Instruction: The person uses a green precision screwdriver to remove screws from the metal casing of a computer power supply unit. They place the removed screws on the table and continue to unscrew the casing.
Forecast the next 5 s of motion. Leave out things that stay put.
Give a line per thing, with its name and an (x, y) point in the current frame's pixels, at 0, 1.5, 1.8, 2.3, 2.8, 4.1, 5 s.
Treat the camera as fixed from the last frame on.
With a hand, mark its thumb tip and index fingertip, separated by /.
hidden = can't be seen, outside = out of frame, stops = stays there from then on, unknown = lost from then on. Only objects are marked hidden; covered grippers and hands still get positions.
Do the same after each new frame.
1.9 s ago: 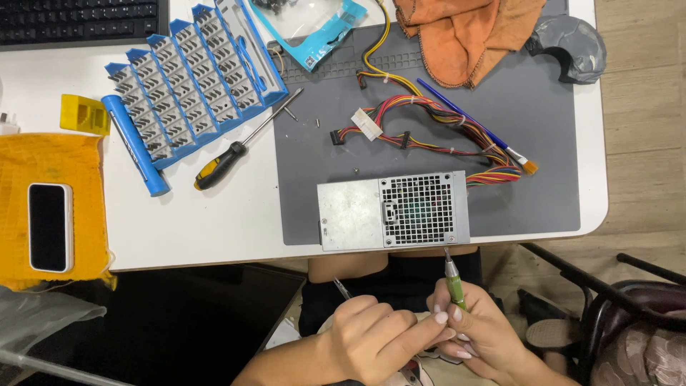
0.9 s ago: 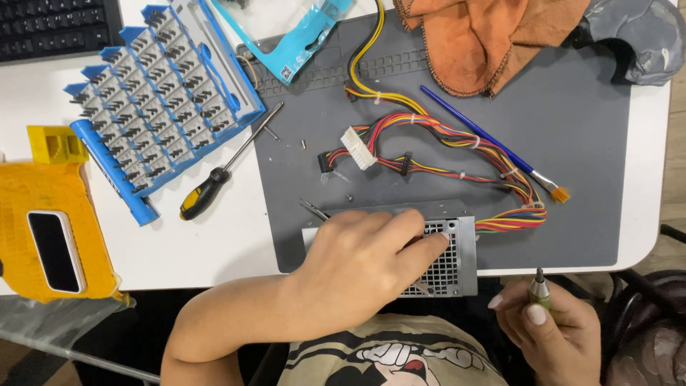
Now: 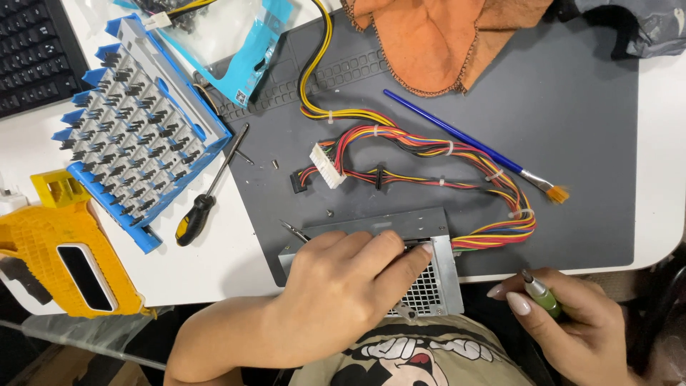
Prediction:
green precision screwdriver: (547, 300) (543, 299) (542, 307) (550, 298) (569, 295) (548, 289) (511, 321)
black tweezers: (298, 234) outside (308, 385) outside (386, 344) (385, 337) (382, 329)
left hand: (395, 252)/(422, 251) outside outside/(342, 380) outside/(370, 376) (393, 343)/(414, 332) (394, 342)/(410, 327) (385, 326)/(395, 327)
right hand: (510, 298)/(504, 293) (532, 309)/(558, 284) (531, 311)/(553, 289) (542, 302)/(561, 278) (557, 301)/(579, 277) (537, 296)/(553, 271) (495, 312)/(500, 283)

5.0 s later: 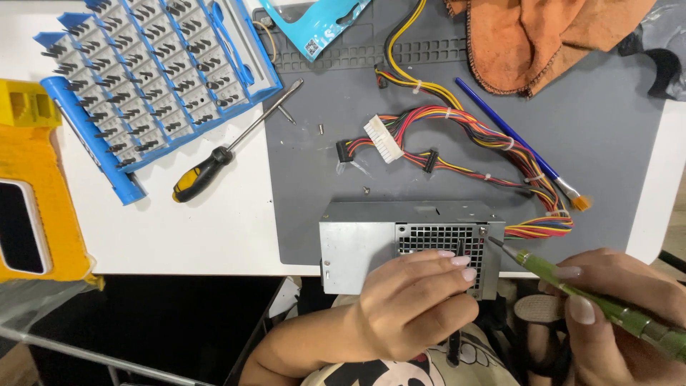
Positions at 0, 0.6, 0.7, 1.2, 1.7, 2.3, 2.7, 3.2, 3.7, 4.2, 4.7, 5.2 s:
green precision screwdriver: (590, 298) (597, 299) (586, 297) (561, 292) (590, 286) (518, 269) (540, 276) (537, 273) (578, 292) (547, 270) (543, 276) (568, 281)
black tweezers: (457, 300) (441, 328) (440, 328) (428, 326) (428, 334) (426, 298) (425, 277) (424, 253) stops
left hand: (464, 297)/(469, 300) (446, 296)/(452, 298) (438, 284)/(448, 298) (420, 294)/(441, 294) (415, 306)/(439, 296) (415, 300)/(445, 294) (427, 290)/(441, 296) (428, 290)/(438, 297) (430, 292)/(442, 301) (426, 290)/(437, 295) stops
right hand: (578, 288)/(572, 265) (597, 302)/(589, 276) (581, 302)/(583, 279) (544, 282)/(553, 269) (558, 269)/(593, 264) (546, 267)/(536, 252) (550, 297)/(561, 262) (578, 309)/(553, 257) (548, 298)/(569, 285) (559, 282)/(566, 252) (545, 271)/(547, 263) (576, 279)/(622, 368)

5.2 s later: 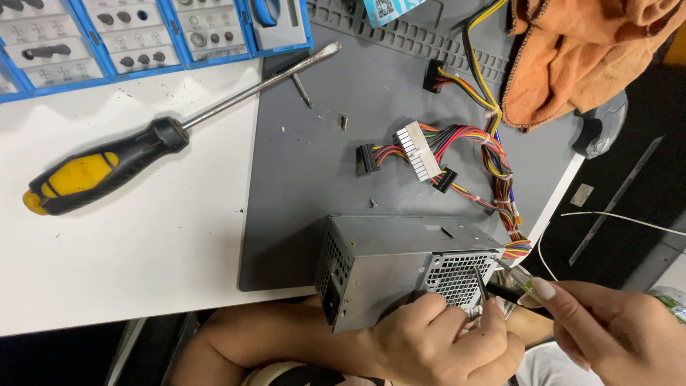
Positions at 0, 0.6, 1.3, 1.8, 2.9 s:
green precision screwdriver: (532, 286) (524, 290) (558, 298) (531, 290) (525, 283)
left hand: (497, 325)/(500, 326) (495, 329)/(489, 334) (500, 328)/(503, 330) (481, 323)/(493, 330) (492, 315)/(490, 329)
right hand: (543, 287)/(570, 351) (541, 284)/(551, 280) (538, 306)/(548, 289) (537, 305)/(553, 294) (535, 299)/(560, 314)

